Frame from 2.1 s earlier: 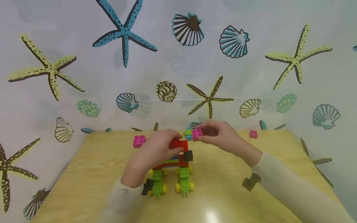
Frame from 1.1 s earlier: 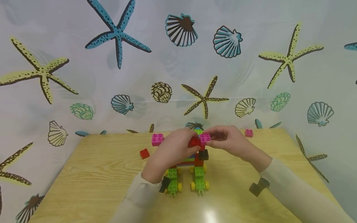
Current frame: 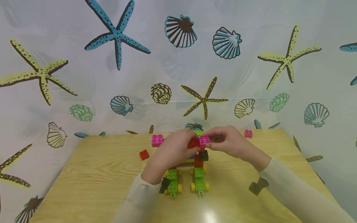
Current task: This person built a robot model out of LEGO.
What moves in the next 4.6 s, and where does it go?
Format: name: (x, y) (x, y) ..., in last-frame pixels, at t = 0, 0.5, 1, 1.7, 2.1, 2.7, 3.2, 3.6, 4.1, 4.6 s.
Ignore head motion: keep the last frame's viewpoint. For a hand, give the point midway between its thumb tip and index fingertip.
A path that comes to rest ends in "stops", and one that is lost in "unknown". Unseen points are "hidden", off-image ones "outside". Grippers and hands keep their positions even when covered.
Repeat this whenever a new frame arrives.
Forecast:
pink square LEGO brick: (248, 133) (248, 133) (248, 133) (248, 133) (249, 133) (251, 134) (250, 135) (240, 136) (228, 133) (217, 133)
right hand: (193, 139) (199, 134) (223, 126) (234, 130) (232, 130) (233, 131) (231, 132) (220, 133) (208, 132) (198, 130)

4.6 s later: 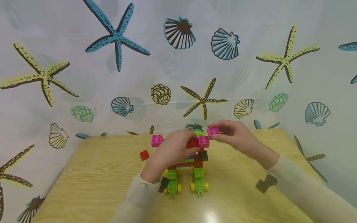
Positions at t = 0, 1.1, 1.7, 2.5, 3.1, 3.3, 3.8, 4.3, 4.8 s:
multicolored LEGO robot model: (185, 163) (184, 163) (186, 164) (191, 160) (192, 160) (192, 160) (192, 160) (192, 160) (187, 161)
pink square LEGO brick: (204, 141) (204, 141) (204, 141) (210, 142) (211, 142) (211, 142) (211, 142) (211, 142) (206, 143)
left hand: (188, 143) (187, 144) (188, 141) (161, 134) (163, 139) (164, 140) (165, 141) (165, 142) (161, 145)
right hand: (198, 130) (194, 135) (194, 134) (200, 136) (199, 137) (199, 138) (198, 139) (199, 139) (199, 142)

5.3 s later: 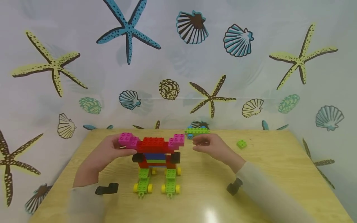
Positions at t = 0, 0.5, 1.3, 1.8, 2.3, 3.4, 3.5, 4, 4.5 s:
multicolored LEGO robot model: (156, 161) (119, 162) (115, 161) (115, 162) (128, 162) (200, 153) (203, 154) (207, 154) (207, 154)
pink square LEGO brick: (173, 144) (134, 144) (129, 144) (129, 144) (143, 146) (220, 139) (223, 140) (227, 140) (228, 140)
pink square LEGO brick: (179, 139) (139, 138) (134, 137) (135, 138) (149, 141) (227, 137) (229, 138) hidden hidden
small red LEGO brick: (150, 150) (150, 150) (153, 148) (162, 147) (175, 143) (203, 124) (204, 126) (210, 129) (210, 131)
left hand: (133, 141) (98, 143) (93, 144) (94, 144) (110, 142) (178, 135) (181, 135) (185, 134) (185, 135)
right hand: (182, 140) (154, 141) (147, 143) (155, 143) (165, 138) (192, 122) (192, 124) (197, 127) (197, 128)

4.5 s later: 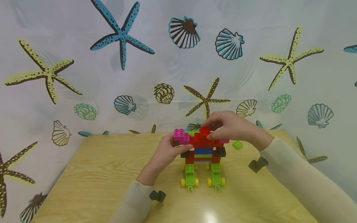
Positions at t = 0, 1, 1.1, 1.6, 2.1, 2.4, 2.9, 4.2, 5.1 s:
right hand: (193, 130) (192, 131) (191, 131) (192, 132) (192, 131) (202, 121) (216, 121) (222, 141) (223, 137)

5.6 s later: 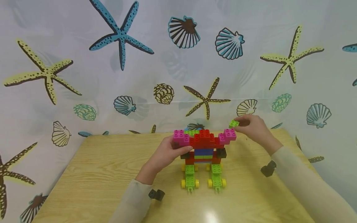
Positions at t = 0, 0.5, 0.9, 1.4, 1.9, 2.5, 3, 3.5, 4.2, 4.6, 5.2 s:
multicolored LEGO robot model: (204, 157) (204, 157) (203, 157) (203, 157) (204, 157) (204, 157) (203, 157) (189, 156) (153, 155) (145, 155) (145, 155)
pink square LEGO brick: (224, 138) (224, 139) (223, 139) (224, 142) (224, 142) (223, 142) (223, 143) (208, 137) (169, 135) (160, 135) (160, 135)
pink square LEGO brick: (230, 134) (230, 134) (230, 136) hidden hidden hidden hidden (214, 133) (174, 130) (165, 129) (165, 129)
small red LEGO brick: (204, 133) (204, 134) (204, 134) (205, 137) (204, 138) (204, 139) (204, 138) (189, 137) (148, 137) (139, 137) (139, 137)
small lime green LEGO brick: (234, 125) (224, 118) (212, 123) (205, 129) (205, 130) (205, 131) (205, 131) (189, 130) (148, 130) (138, 130) (138, 130)
left hand: (182, 140) (182, 140) (182, 140) (182, 139) (182, 140) (182, 140) (182, 140) (168, 140) (134, 138) (125, 139) (124, 139)
right hand: (218, 123) (210, 118) (199, 123) (194, 127) (193, 128) (193, 129) (193, 130) (203, 122) (195, 130) (190, 130) (186, 131)

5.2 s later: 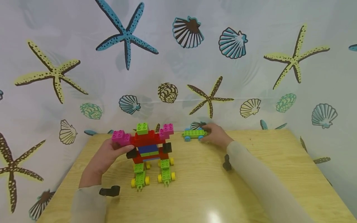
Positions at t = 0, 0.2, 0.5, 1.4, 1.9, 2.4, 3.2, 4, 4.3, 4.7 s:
multicolored LEGO robot model: (149, 154) (149, 154) (149, 153) (152, 153) (166, 151) (188, 149) (199, 149) stops
pink square LEGO brick: (164, 134) (164, 134) (164, 134) (167, 133) (182, 131) (205, 131) (219, 133) stops
pink square LEGO brick: (168, 128) (169, 128) (169, 128) (171, 128) (187, 126) (210, 126) (225, 131) hidden hidden hidden
small red LEGO brick: (143, 136) (143, 136) (143, 136) (147, 135) (162, 133) (186, 131) hidden hidden hidden hidden
small lime green LEGO brick: (142, 128) (143, 128) (142, 128) (146, 128) (161, 126) (186, 124) (200, 126) stops
green LEGO car base with blue wheels: (194, 134) (194, 134) (196, 134) (200, 131) (206, 118) (206, 109) (200, 118) (201, 119) stops
left hand: (129, 137) (129, 137) (129, 137) (132, 137) (145, 136) (167, 134) (171, 120) (178, 119) stops
right hand: (189, 131) (190, 131) (191, 132) (195, 130) (202, 117) (204, 110) (198, 117) stops

